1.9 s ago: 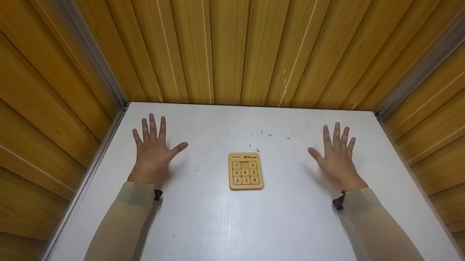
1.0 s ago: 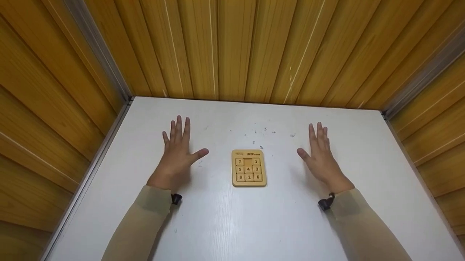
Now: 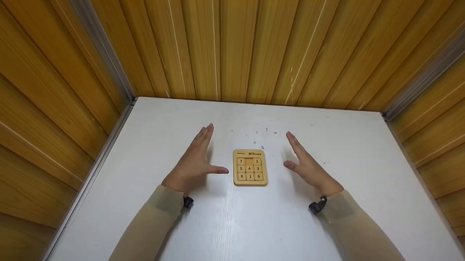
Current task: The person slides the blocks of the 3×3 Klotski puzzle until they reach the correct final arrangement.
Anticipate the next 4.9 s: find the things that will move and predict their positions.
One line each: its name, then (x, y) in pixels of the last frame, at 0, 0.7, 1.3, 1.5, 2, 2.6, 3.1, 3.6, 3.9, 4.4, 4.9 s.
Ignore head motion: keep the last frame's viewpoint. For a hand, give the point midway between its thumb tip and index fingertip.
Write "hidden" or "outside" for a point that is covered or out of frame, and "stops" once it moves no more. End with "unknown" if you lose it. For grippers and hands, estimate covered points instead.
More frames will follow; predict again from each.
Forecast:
left hand: (224, 151) (234, 162) (239, 163) (240, 165) (242, 167) stops
right hand: (287, 148) (277, 163) (271, 170) (269, 173) (263, 180) (259, 184) (257, 185) (257, 184) (257, 183) (256, 179) (257, 178)

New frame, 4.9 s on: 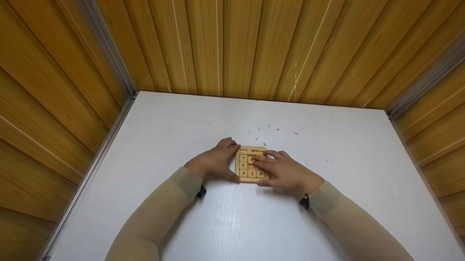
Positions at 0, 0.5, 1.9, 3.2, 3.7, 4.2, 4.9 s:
right hand: (259, 175) (258, 173) (260, 182) (260, 190) (259, 188) (259, 185) (258, 183)

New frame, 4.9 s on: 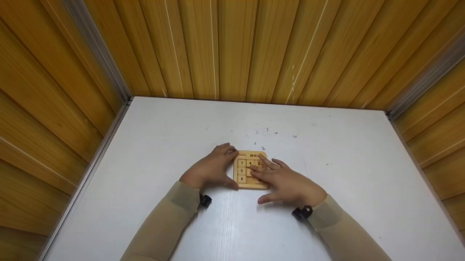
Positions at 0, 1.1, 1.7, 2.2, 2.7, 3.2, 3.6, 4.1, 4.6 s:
right hand: (257, 189) (258, 186) (266, 189) (267, 195) (268, 197) (267, 198) (265, 198) (264, 198) (261, 198)

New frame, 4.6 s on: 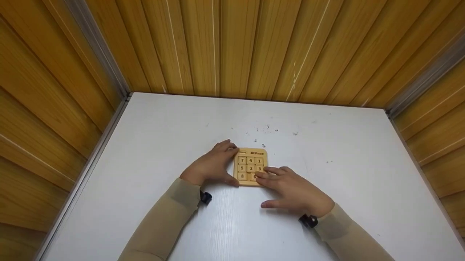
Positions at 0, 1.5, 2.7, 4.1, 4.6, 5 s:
right hand: (262, 195) (264, 187) (266, 186) (267, 190) stops

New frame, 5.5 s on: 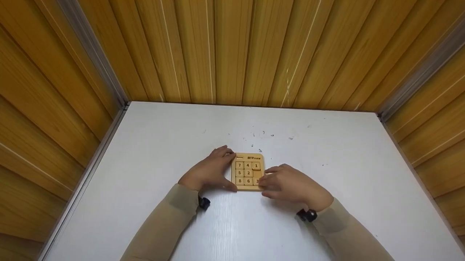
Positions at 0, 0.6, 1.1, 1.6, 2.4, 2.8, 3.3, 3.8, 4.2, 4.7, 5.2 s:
right hand: (265, 193) (255, 182) (254, 184) (256, 183) (261, 183) (262, 183) (262, 182) (252, 182) (246, 183) stops

